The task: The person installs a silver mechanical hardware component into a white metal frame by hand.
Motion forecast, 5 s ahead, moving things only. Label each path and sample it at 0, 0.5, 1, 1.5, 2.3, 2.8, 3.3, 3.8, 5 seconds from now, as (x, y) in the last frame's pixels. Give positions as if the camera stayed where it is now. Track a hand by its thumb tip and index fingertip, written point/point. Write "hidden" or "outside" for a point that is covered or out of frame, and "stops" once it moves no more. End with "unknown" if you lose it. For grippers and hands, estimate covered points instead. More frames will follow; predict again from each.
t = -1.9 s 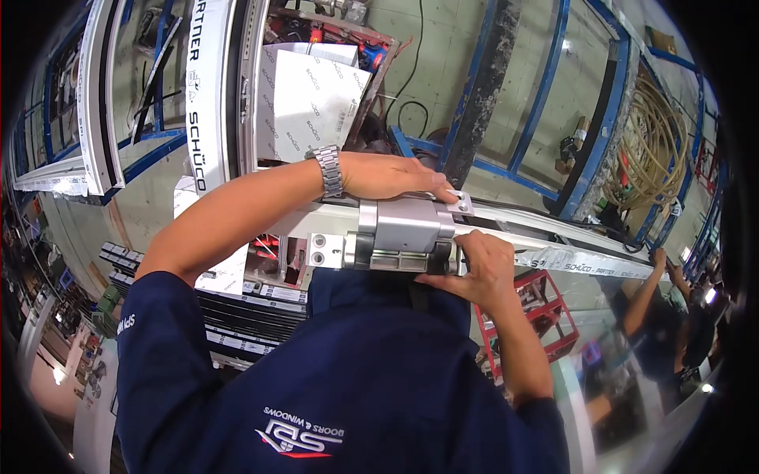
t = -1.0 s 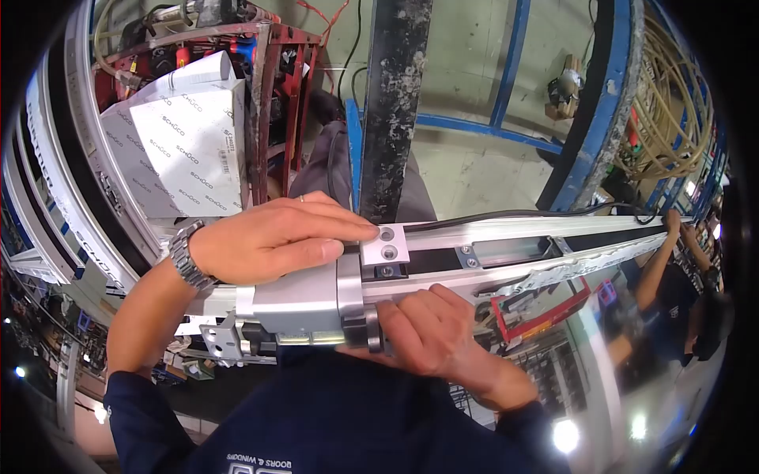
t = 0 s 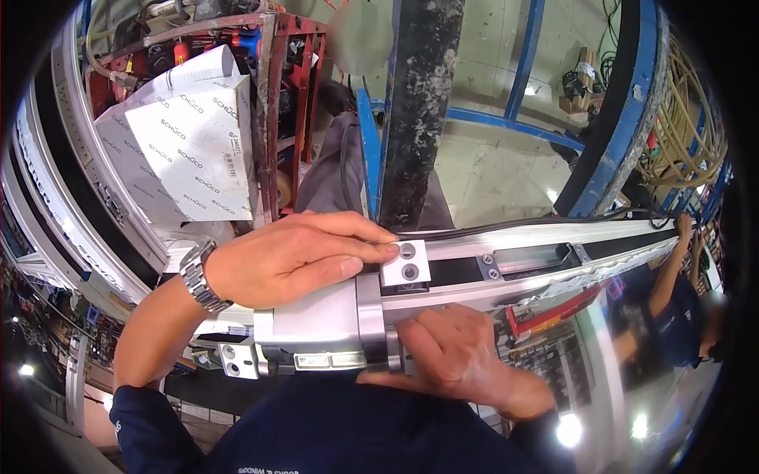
left hand: (356, 269)/(388, 254) (352, 281)/(387, 254) (223, 328)/(233, 263) (237, 328)/(240, 259) (238, 305)/(237, 249) (238, 300)/(240, 260) (233, 300)/(234, 278) (213, 291)/(229, 277) (241, 334)/(235, 268)
right hand: (370, 377)/(409, 338) (414, 309)/(420, 258) (433, 328)/(397, 257) (426, 298)/(402, 254) (428, 303)/(398, 253) (429, 303)/(400, 253) (435, 304)/(400, 253) (432, 302)/(403, 252) (439, 302)/(400, 249)

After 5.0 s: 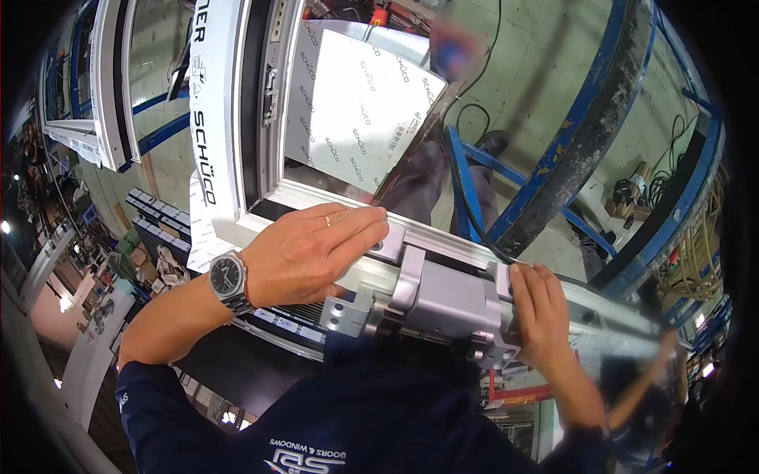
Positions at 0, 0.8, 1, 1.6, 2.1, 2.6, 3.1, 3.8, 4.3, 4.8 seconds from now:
left hand: (329, 294)/(383, 226) (372, 257)/(385, 224) (369, 256)/(384, 226) (336, 281)/(379, 218) (333, 270)/(385, 225) (328, 280)/(379, 229) (329, 276)/(352, 237) (340, 277)/(344, 255) (371, 258)/(379, 233) (373, 268)/(388, 213)
right hand: (512, 320)/(514, 266) (505, 325)/(513, 264) (504, 326)/(513, 263) (499, 330)/(514, 258) (499, 328)/(517, 269) (508, 326)/(509, 265) (511, 313)/(513, 264) (506, 316)/(509, 264) stops

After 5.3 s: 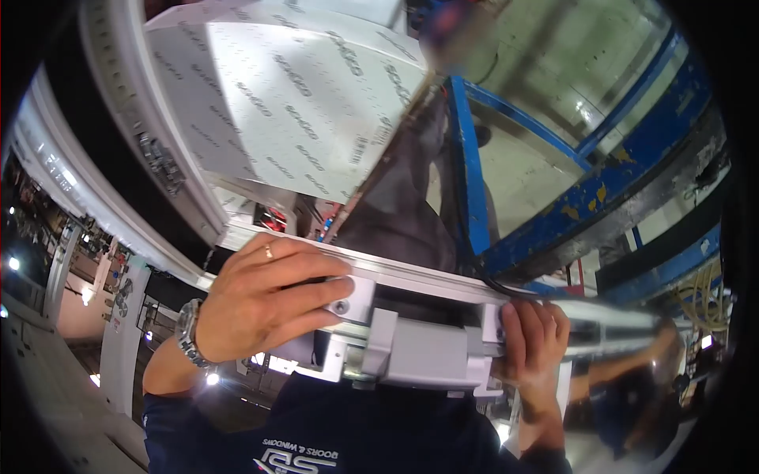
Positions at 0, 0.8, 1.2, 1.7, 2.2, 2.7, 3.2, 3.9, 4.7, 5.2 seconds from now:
silver metal hinge assembly: (421, 348) (402, 343) (416, 349) (409, 350) (415, 357) (419, 355) (414, 368) (417, 352) (421, 346) (417, 343)
left hand: (327, 326)/(340, 284) (306, 320)/(353, 301) (329, 309)/(353, 275) (338, 302)/(357, 281) (342, 322)/(356, 288) (342, 381)/(316, 350) (319, 371)/(306, 356) (323, 311)/(365, 299) (316, 312)/(357, 300) (325, 316)/(357, 296)
right hand: (490, 345)/(507, 304) (507, 367)/(536, 323) (503, 362)/(526, 324) (503, 343)/(509, 322) (474, 387)/(508, 388) (453, 357)/(482, 349) (441, 372)/(488, 354) (441, 385)/(491, 360) (501, 364)/(512, 333) (495, 359)/(510, 334)

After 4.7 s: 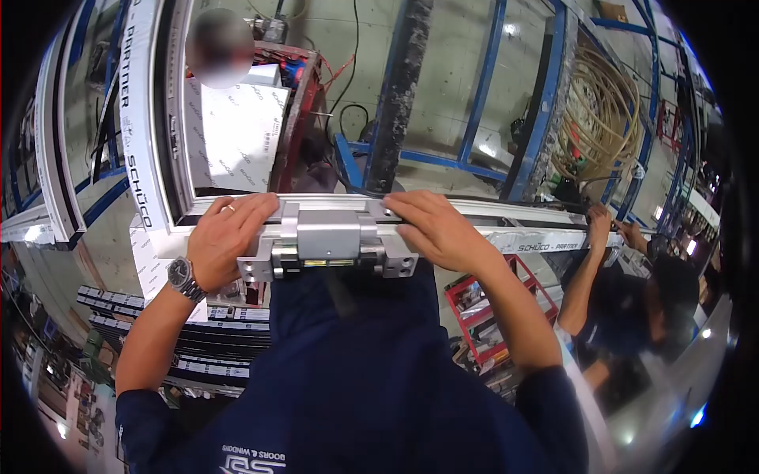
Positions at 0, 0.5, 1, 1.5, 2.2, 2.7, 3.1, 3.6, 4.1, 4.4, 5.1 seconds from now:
silver metal hinge assembly: (328, 235) (326, 237) (330, 237) (335, 237) (332, 240) (327, 232) (328, 234) (327, 238) (320, 254) (313, 262) (302, 263)
left hand: (253, 244)/(274, 199) (259, 243)/(274, 200) (247, 242)/(266, 203) (253, 243)/(258, 203) (249, 253)/(248, 229) (257, 231)/(266, 195) (266, 232)/(266, 198) (245, 251)/(268, 200) (270, 241)/(266, 200) (269, 244)/(263, 200) (256, 226)/(266, 196)
right hand: (401, 232)/(390, 202) (401, 243)/(390, 204) (407, 251)/(383, 207) (409, 254)/(377, 203) (400, 236)/(378, 200) (394, 225)/(379, 205) (399, 229)/(380, 210) (395, 228)/(379, 207) (409, 251)/(413, 191) (405, 239)/(416, 197) (411, 246)/(413, 205)

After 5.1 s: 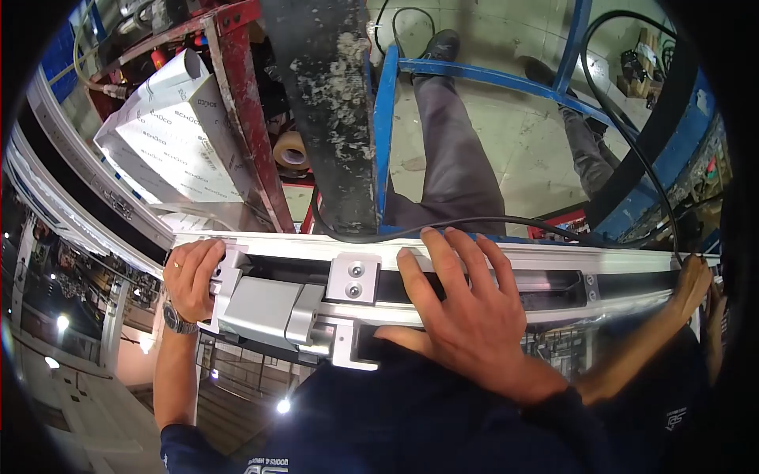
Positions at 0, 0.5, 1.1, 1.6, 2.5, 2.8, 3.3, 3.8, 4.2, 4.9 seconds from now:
silver metal hinge assembly: (272, 310) (272, 309) (277, 310) (278, 309) (278, 303) (278, 315) (272, 326) (275, 313) (287, 299) (285, 301)
left hand: (221, 271)/(219, 241) (225, 273)/(217, 240) (230, 281)/(219, 242) (222, 281)/(221, 243) (229, 286)/(215, 263) (236, 288)/(214, 261) (236, 293)/(214, 260) (241, 295)/(228, 270) (244, 300)/(230, 267) (247, 295)/(229, 260)
right hand: (388, 331)/(412, 259) (391, 340)/(383, 276) (379, 297)/(366, 264) (382, 299)/(370, 263) (218, 345)/(210, 301) (215, 299)/(253, 264) (348, 394)/(333, 367) (300, 358)/(305, 294) (380, 338)/(387, 340) (370, 346)/(383, 326)

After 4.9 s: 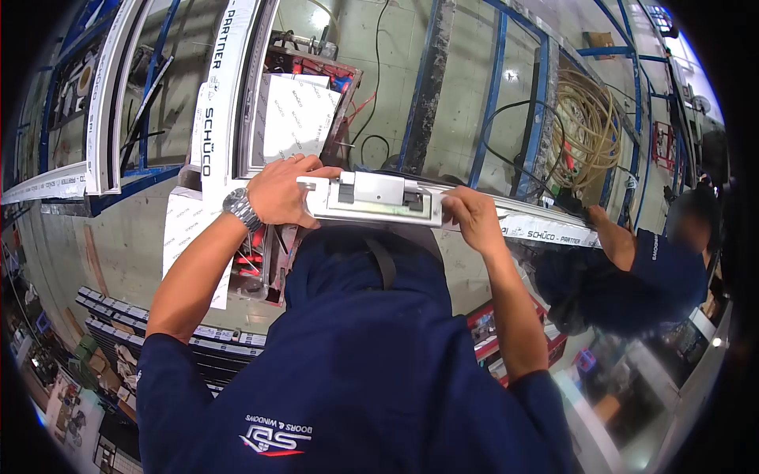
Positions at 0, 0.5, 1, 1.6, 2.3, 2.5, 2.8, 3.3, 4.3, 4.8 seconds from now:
silver metal hinge assembly: (376, 198) (371, 193) (358, 194) (364, 165) (368, 166) (371, 168) (364, 167) (361, 166) (356, 167) (354, 174)
left hand: (313, 225)/(335, 172) (303, 230)/(336, 175) (306, 224)/(318, 179) (309, 174)/(305, 148) (337, 149)/(326, 151) (336, 148)/(326, 151) (332, 218)/(304, 159) (329, 223)/(300, 159) (331, 220)/(307, 163) (314, 235)/(310, 147)
right hand: (442, 198)/(440, 201) (437, 180)/(440, 201) (381, 216)/(395, 180) (371, 170)/(392, 168) (356, 156)/(385, 165) (352, 153)/(381, 174) (334, 159)/(361, 165) (337, 164)/(364, 169) (334, 164)/(363, 166) (338, 192)/(377, 169)

